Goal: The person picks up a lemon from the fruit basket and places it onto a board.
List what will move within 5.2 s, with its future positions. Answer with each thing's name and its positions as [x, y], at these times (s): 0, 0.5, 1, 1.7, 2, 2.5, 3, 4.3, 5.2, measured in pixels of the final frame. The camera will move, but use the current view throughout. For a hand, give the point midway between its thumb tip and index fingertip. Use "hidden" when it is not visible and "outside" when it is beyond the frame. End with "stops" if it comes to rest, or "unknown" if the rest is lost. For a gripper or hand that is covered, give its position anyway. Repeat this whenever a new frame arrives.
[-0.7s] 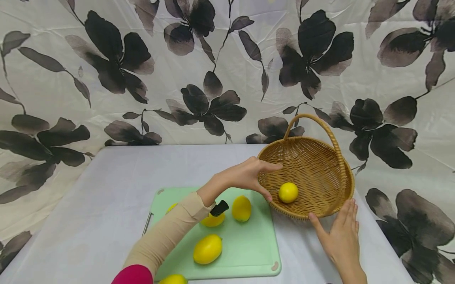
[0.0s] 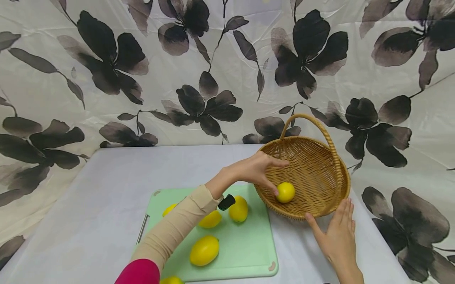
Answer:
yellow lemon: [285, 192] [285, 192] [285, 192] [285, 192] [285, 192] [287, 191] [287, 191] [280, 181] [276, 182]
left hand: [276, 178] [281, 176] [292, 180] [294, 179] [291, 184] [282, 196] [280, 194] [274, 181] [267, 182]

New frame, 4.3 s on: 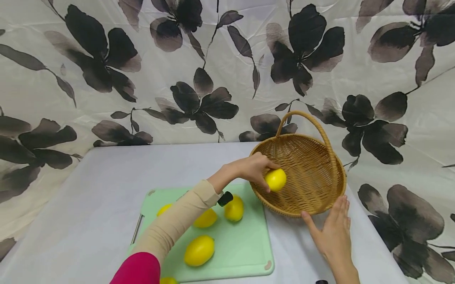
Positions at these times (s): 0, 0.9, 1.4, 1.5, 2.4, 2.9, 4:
yellow lemon: [275, 180] [271, 181] [261, 191] [258, 192] [242, 208] [239, 222] [234, 237]
left hand: [269, 179] [262, 181] [253, 189] [250, 190] [235, 208] [232, 221] [228, 237]

